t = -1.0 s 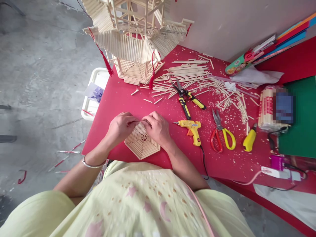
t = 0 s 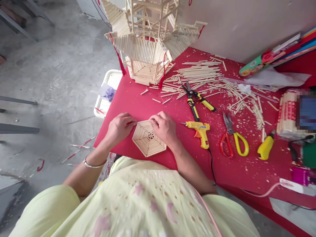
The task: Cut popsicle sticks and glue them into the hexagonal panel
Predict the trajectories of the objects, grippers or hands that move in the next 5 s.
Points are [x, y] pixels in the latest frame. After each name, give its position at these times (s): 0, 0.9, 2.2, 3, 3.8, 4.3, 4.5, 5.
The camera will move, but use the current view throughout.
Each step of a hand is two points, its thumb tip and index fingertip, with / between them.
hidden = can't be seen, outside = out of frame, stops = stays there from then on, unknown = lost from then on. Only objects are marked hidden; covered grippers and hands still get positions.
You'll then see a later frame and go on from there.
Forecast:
thin wooden stick: [141, 122] [197, 90] [196, 91] [204, 96] [210, 103] [204, 99] [210, 102] [195, 90]
black and yellow snips: [195, 98] [204, 94] [199, 109] [203, 112] [201, 118] [208, 120] [212, 126] [212, 121]
left hand: [134, 122]/[136, 124] [198, 98]/[185, 101] [198, 93]/[191, 96] [202, 101]/[196, 106] [209, 113]/[193, 114] [204, 105]/[194, 107] [209, 109]/[200, 108] [202, 97]/[201, 74]
right hand: [150, 120]/[150, 120] [203, 104]/[207, 102] [199, 127]/[206, 100] [202, 130]/[209, 103] [201, 135]/[204, 112] [207, 139]/[204, 124] [211, 148]/[207, 134] [226, 144]/[195, 124]

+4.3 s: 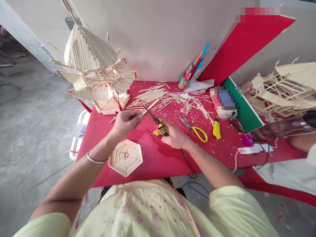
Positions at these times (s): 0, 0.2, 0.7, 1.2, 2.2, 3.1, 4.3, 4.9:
thin wooden stick: [145, 112] [147, 112] [145, 107] [135, 118] [143, 124] [113, 129] [119, 129] [121, 134]
black and yellow snips: [160, 124] [162, 128] [161, 125] [161, 119] [161, 112] stops
scissors with red and yellow handles: [192, 129] [192, 129] [192, 129] [192, 129] [190, 130] [131, 138] [135, 138] [144, 136]
left hand: [145, 116]/[143, 119] [146, 117]/[145, 118] [151, 110]/[145, 97] [137, 117]/[136, 114] [147, 124]/[145, 124] [118, 130]/[120, 131] [124, 130]/[124, 133] [124, 130]/[125, 132]
right hand: [164, 138]/[158, 128] [166, 143]/[161, 134] [171, 136]/[152, 130] unknown

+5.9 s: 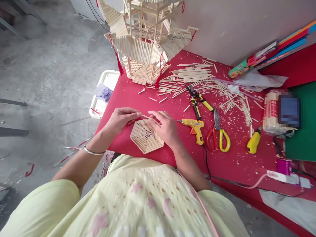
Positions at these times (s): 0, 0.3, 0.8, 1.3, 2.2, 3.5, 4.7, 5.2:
thin wooden stick: [146, 117] [143, 119] [144, 118] [146, 116] [145, 119] [145, 118] [154, 111] [184, 115]
left hand: [143, 115]/[141, 115] [143, 120]/[142, 120] [141, 118]/[140, 119] [143, 117]/[141, 119] [140, 119]/[140, 121] [140, 119]/[139, 121] [152, 115]/[148, 117] [186, 119]/[182, 114]
right hand: [149, 121]/[148, 114] [148, 118]/[144, 119] [149, 120]/[150, 112] [149, 120]/[150, 114] [149, 121]/[149, 116] [149, 121]/[149, 116] [172, 118]/[171, 110] [218, 140]/[229, 130]

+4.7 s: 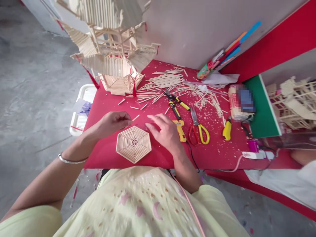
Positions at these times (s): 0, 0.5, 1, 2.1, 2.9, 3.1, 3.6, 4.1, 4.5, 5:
thin wooden stick: [134, 119] [160, 118] [156, 116] [139, 123] [138, 125] [138, 125] [140, 122] [141, 123] [145, 117] [143, 118]
scissors with red and yellow handles: [197, 127] [198, 125] [202, 131] [161, 131] [150, 130] [150, 130] [148, 130] [150, 132] [161, 130] [156, 132]
left hand: [133, 123]/[129, 125] [162, 122]/[159, 118] [160, 117]/[154, 116] [145, 120]/[141, 119] [145, 122]/[142, 118] [144, 122]/[141, 117] [144, 122]/[141, 118] [146, 123]/[141, 119] [148, 121]/[145, 116] [147, 120]/[144, 118]
right hand: [151, 123]/[150, 116] [198, 134]/[205, 124] [191, 134]/[194, 124] [154, 134]/[156, 125] [147, 135]/[148, 125] [147, 134]/[147, 124] [148, 134]/[145, 126] [150, 136]/[146, 128] [157, 134]/[154, 125] [156, 136]/[154, 126]

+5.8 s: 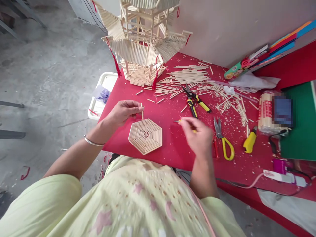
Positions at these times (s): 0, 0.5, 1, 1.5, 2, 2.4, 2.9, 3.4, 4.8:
thin wooden stick: [142, 112] [141, 115] [144, 118] stops
left hand: [144, 109]/[141, 108] [140, 111]/[137, 112] [141, 120]/[139, 122] stops
right hand: [187, 121]/[184, 119] [146, 116]/[143, 116] [149, 118]/[148, 113] [151, 119]/[149, 119] [150, 121]/[150, 121] [150, 120]/[150, 121] [150, 120]/[149, 120] stops

